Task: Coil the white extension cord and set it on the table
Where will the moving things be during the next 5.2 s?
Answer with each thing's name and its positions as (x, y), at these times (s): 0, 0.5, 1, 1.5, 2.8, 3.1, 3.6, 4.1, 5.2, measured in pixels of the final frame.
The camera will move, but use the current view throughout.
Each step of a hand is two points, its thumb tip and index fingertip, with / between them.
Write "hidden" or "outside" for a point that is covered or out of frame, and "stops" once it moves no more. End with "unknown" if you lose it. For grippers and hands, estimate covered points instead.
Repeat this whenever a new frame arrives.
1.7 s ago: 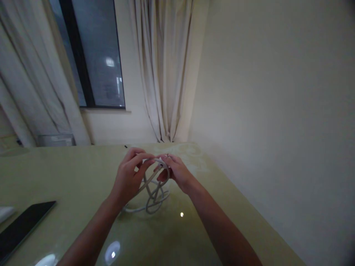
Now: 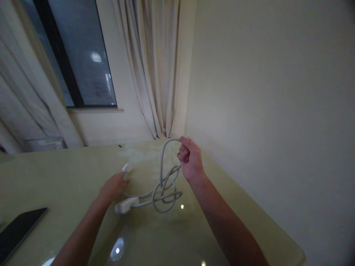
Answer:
white extension cord: (162, 186) (158, 185) (149, 174) (148, 184) (141, 171) (140, 177) (137, 178) (147, 190) (155, 181)
left hand: (128, 177)/(127, 179) (165, 167)/(165, 168) (160, 160)/(152, 160) (156, 158)/(149, 162) (130, 155)/(124, 156) (133, 153)/(123, 149) (139, 152)/(129, 149) (139, 161)/(131, 159) (167, 199)/(164, 201)
right hand: (181, 137)/(185, 145) (176, 139)/(171, 142) (153, 175)/(148, 176) unknown

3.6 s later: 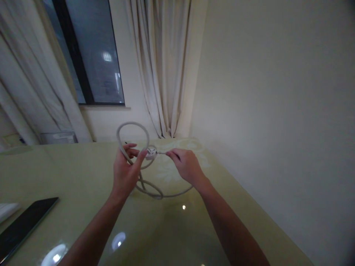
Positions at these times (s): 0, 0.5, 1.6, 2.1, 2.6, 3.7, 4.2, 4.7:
white extension cord: (142, 176) (151, 189) (159, 180) (139, 157) (140, 159) (147, 175) (144, 179) (141, 177)
left hand: (145, 151)/(135, 147) (144, 159)/(137, 156) (170, 199)/(167, 201) (116, 143)/(122, 154) (115, 145)/(121, 153) (137, 150)/(139, 159) (135, 150)/(136, 160) (131, 147)/(133, 158)
right hand: (167, 152)/(167, 158) (220, 125)/(208, 132) (209, 131)/(209, 129) (200, 132)/(197, 131) (175, 144)/(174, 134) (172, 158)/(171, 160) (169, 160)/(168, 155) (166, 154)/(170, 144)

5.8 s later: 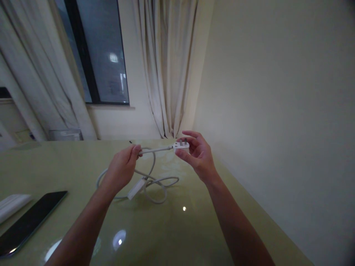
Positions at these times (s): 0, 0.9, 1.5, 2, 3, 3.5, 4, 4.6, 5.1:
white extension cord: (146, 176) (153, 184) (153, 189) (156, 177) (150, 168) (168, 150) (169, 150) (160, 160) (179, 171)
left hand: (141, 146)/(141, 158) (158, 151)/(163, 155) (154, 158)/(150, 164) (118, 149)/(119, 141) (109, 136)/(100, 131) (108, 146)/(109, 146) (161, 152)/(155, 141) (139, 138)/(143, 145) (155, 129)/(160, 138)
right hand: (176, 153)/(184, 134) (155, 161)/(161, 153) (162, 163)/(161, 151) (185, 153)/(188, 152) (170, 157)/(169, 158) (196, 137)/(191, 138) (196, 142)/(189, 141) (183, 152)/(175, 144) unknown

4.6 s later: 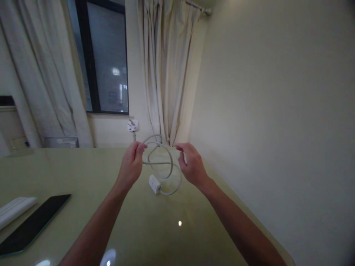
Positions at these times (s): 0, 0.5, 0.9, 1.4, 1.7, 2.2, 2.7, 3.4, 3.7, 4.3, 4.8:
white extension cord: (160, 163) (176, 170) (171, 171) (166, 185) (162, 201) (158, 200) (164, 183) (167, 177) (168, 176) (165, 173) (171, 169)
left hand: (143, 144)/(146, 150) (158, 136)/(161, 144) (139, 138)/(140, 146) (126, 142)/(126, 150) (118, 152)/(118, 156) (140, 216)/(141, 207) (144, 193)/(141, 197) (157, 165)/(158, 163) (159, 165)/(161, 163) (153, 159)/(153, 156) (153, 158)/(154, 150)

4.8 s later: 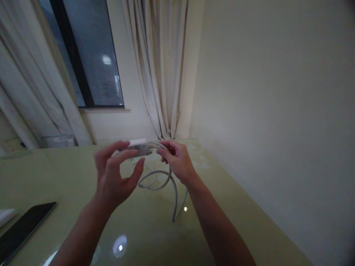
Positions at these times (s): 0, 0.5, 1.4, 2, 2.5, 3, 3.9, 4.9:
white extension cord: (165, 173) (176, 166) (175, 176) (179, 165) (177, 165) (177, 164) (184, 174) (171, 159)
left hand: (141, 161)/(140, 152) (148, 175)/(153, 173) unknown
right hand: (156, 150)/(156, 145) (192, 129)/(193, 126) (232, 126)/(235, 123) (228, 126)/(231, 122) (236, 128)/(240, 124) (249, 129)/(255, 129) (204, 126)/(201, 123) (236, 126)/(234, 126)

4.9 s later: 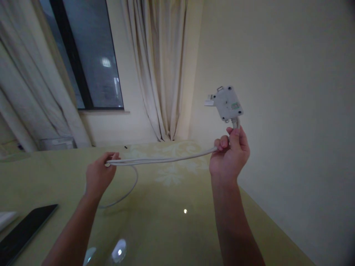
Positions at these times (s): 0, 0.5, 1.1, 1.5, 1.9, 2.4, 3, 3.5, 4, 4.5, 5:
white extension cord: (172, 160) (169, 166) (170, 180) (171, 182) (170, 182) (149, 172) (147, 183) (153, 190) (160, 192) (162, 179) (143, 200)
left hand: (118, 155)/(118, 157) (120, 161)/(125, 163) (122, 162)/(126, 166) (131, 159)/(127, 152) (127, 155)/(129, 154) (122, 151)/(125, 149) (138, 155)/(137, 155) (150, 162)/(148, 164) (162, 172)/(164, 172) (144, 150)/(149, 161) (121, 145)/(137, 146)
right hand: (234, 127)/(232, 128) (228, 127)/(228, 132) (226, 127)/(225, 129) (223, 128)/(223, 129) (218, 127)/(218, 130) (174, 145)/(173, 146) (162, 169)/(166, 173) (158, 147)/(156, 173) (149, 159)/(150, 166) (155, 152)/(152, 148) (126, 189)/(132, 193)

